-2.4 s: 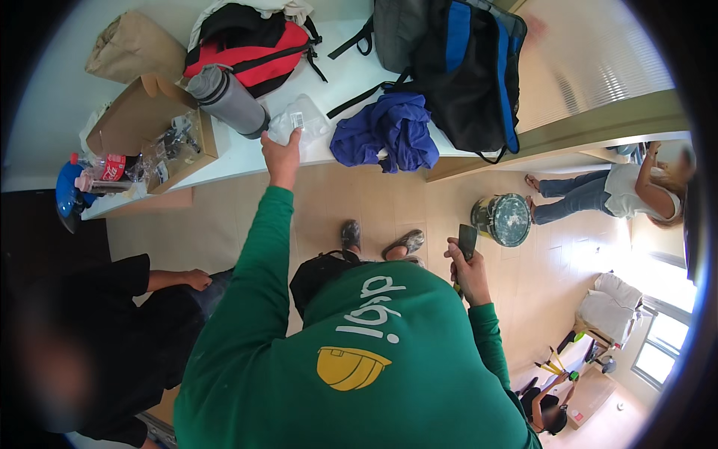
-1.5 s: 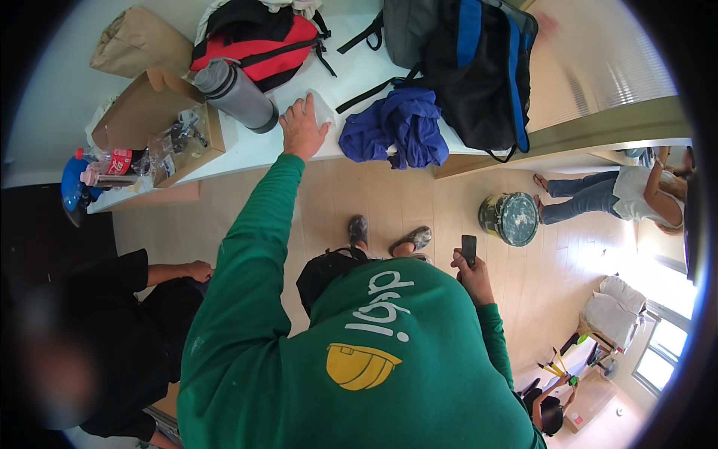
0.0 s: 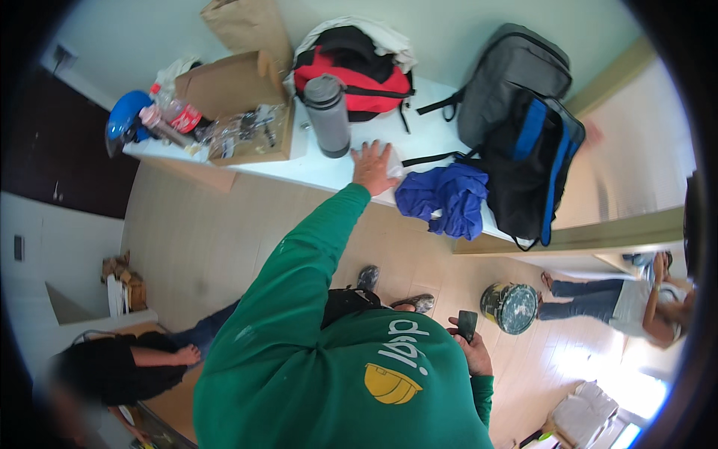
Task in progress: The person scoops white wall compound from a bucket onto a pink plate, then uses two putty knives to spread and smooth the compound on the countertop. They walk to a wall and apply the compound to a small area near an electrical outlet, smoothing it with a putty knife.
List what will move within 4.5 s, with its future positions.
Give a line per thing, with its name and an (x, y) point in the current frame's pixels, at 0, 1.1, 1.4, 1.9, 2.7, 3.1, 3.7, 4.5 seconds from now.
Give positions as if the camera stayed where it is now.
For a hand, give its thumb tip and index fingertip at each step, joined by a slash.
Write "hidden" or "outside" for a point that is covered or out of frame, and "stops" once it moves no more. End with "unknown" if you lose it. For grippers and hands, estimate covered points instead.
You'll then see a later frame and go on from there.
clear plastic container: (388, 165) (399, 148) (407, 144) (407, 144) hidden hidden hidden hidden
narrow putty knife with black and yellow handle: (466, 333) (451, 370) (406, 413) (430, 410) (397, 413) (468, 427) (462, 437) hidden
left hand: (396, 180)/(389, 143) (392, 178)/(398, 153) (423, 186)/(431, 159) (464, 343)/(486, 328) (471, 321)/(465, 313) (506, 350)/(500, 343) (527, 363)/(519, 362) outside
right hand: (456, 337)/(453, 321) (438, 365)/(441, 362) (411, 398)/(400, 402) (439, 400)/(431, 398) (405, 406)/(394, 406) (476, 423)/(468, 419) (468, 435)/(461, 430) outside

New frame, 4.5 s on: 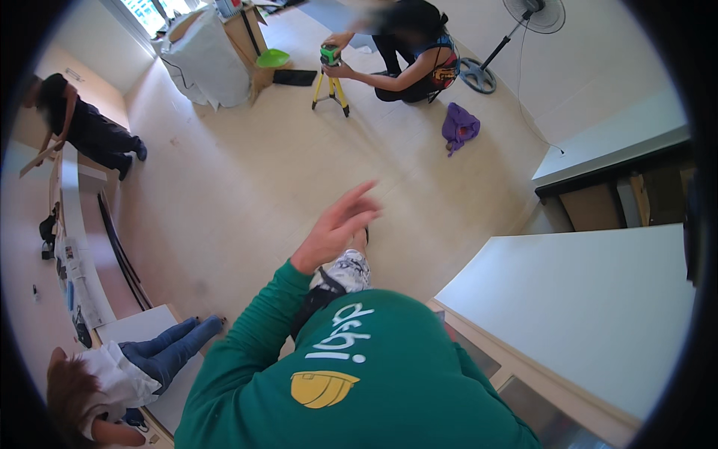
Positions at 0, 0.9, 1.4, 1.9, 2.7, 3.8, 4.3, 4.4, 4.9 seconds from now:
narrow putty knife with black and yellow handle: hidden hidden (481, 44) outside hidden (248, 265) (246, 292) (237, 299) (253, 191)
left hand: (366, 220)/(371, 187) outside unknown
right hand: (435, 318)/(434, 322) (462, 198)/(462, 204) (475, 39)/(469, 40) outside (412, 151)/(420, 148) (253, 266)/(254, 260) (251, 289)/(254, 284) (239, 297)/(245, 294) (253, 194)/(259, 197)

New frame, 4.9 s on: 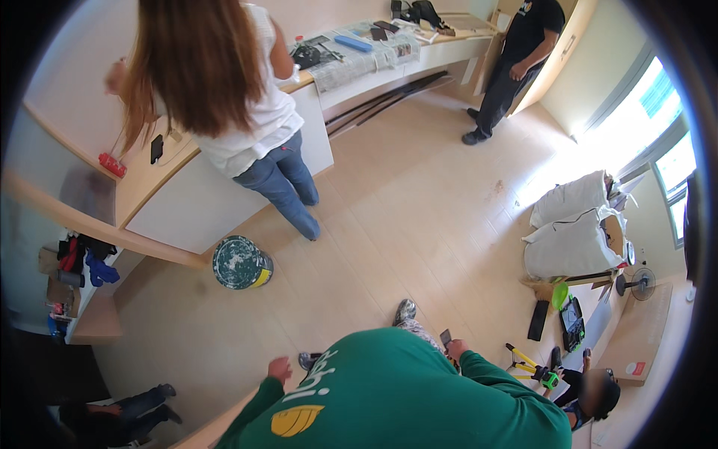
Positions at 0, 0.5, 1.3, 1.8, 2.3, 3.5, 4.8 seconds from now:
narrow putty knife with black and yellow handle: (450, 346) (475, 256) (354, 59) (356, 52) (357, 45) stops
small dark scraper blade: hidden hidden (336, 44) (336, 44) (336, 44) (338, 53) (469, 206)
wide plaster-stained scraper blade: hidden hidden (327, 54) (327, 54) (326, 60) (333, 30) hidden
left hand: (286, 354)/(291, 359) (390, 151)/(382, 145) (340, 71)/(331, 72) (337, 75)/(326, 71) (338, 68)/(328, 69) (335, 66)/(332, 71) (467, 216)/(459, 224)
right hand: (447, 343)/(443, 347) (475, 251)/(472, 256) (348, 59)/(347, 57) (331, 59)/(323, 55) (329, 63)/(334, 63) (340, 32)/(343, 36) (460, 210)/(456, 221)

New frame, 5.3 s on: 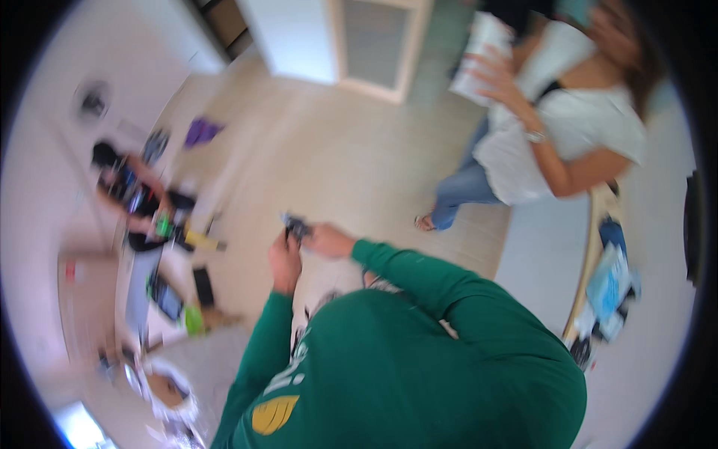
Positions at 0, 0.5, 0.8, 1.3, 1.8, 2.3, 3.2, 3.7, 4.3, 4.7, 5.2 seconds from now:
small dark scraper blade: (292, 228) hidden hidden hidden hidden hidden (451, 46) outside outside outside outside
wide plaster-stained scraper blade: (300, 227) (241, 209) (208, 235) (215, 251) (355, 210) (478, 210) (510, 72) (513, 33) (496, 32) (485, 11) (488, 17)
left hand: (295, 238)/(294, 230) (244, 231)/(237, 220) (222, 254)/(213, 243) (226, 261)/(217, 251) (288, 286)/(289, 290) (354, 216)/(360, 223) (444, 54)/(442, 60) outside outside outside outside
right hand: (304, 239)/(304, 234) (256, 227)/(252, 222) (222, 242)/(220, 235) (233, 254)/(230, 252) (365, 212)/(365, 216) (483, 216)/(479, 222) (496, 171)/(494, 176) (518, 39)/(515, 39) (500, 35)/(499, 37) (488, 14)/(487, 15) (491, 19)/(490, 21)

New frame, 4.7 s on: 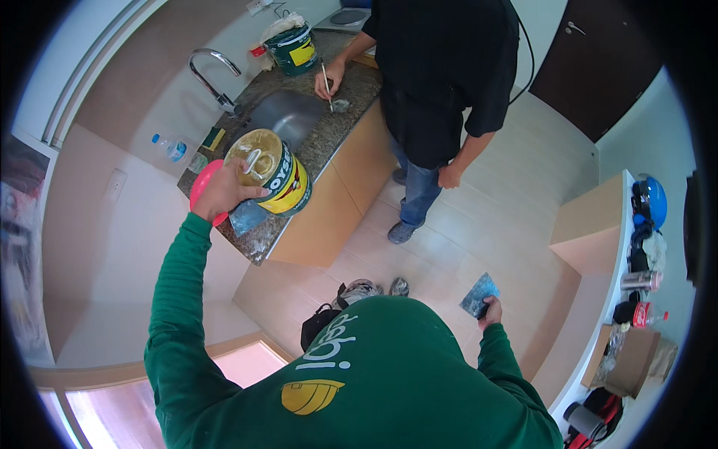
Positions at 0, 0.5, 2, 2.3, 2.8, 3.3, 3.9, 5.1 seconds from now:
small dark scraper blade: (247, 217) (242, 199) (498, 37) outside outside (471, 45) (539, 212) (244, 299)
wide plaster-stained scraper blade: (480, 296) (480, 311) (571, 207) (546, 138) (508, 82) (496, 96) (495, 162) (294, 231)
green and yellow paint can with gold lid: (269, 172) (277, 175) (487, 30) outside (428, 0) stops
left hand: (262, 193)/(246, 173) (265, 165)/(257, 181) (490, 22)/(493, 27) outside outside (457, 34)/(460, 46) (538, 215)/(533, 212) (240, 291)/(246, 284)
right hand: (486, 300)/(485, 296) (487, 310)/(486, 307) (570, 206)/(566, 206) (551, 136)/(548, 137) (512, 80)/(510, 82) (496, 92)/(494, 94) (496, 150)/(490, 156) (321, 222)/(294, 229)

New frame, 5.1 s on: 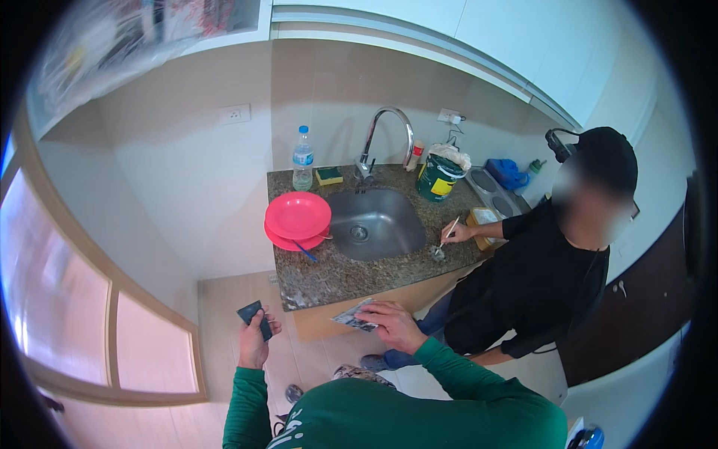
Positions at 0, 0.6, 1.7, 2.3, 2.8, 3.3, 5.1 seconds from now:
small dark scraper blade: (255, 318) (263, 243) (268, 205) (220, 269) (199, 284) (196, 289) (198, 292)
wide plaster-stained scraper blade: (356, 315) (344, 306) (315, 322) (326, 288) (355, 242) (341, 246) (319, 322)
left hand: (259, 310)/(266, 308) (273, 240)/(276, 243) (277, 204)/(280, 207) (226, 262)/(228, 266) (203, 276)/(206, 281) (201, 284)/(203, 290) (203, 289)/(205, 296)
right hand: (380, 327)/(359, 315) (360, 319)/(340, 307) (324, 340)/(315, 322) (329, 299)/(327, 287) (356, 261)/(355, 249) (340, 257)/(343, 252) (336, 330)/(318, 321)

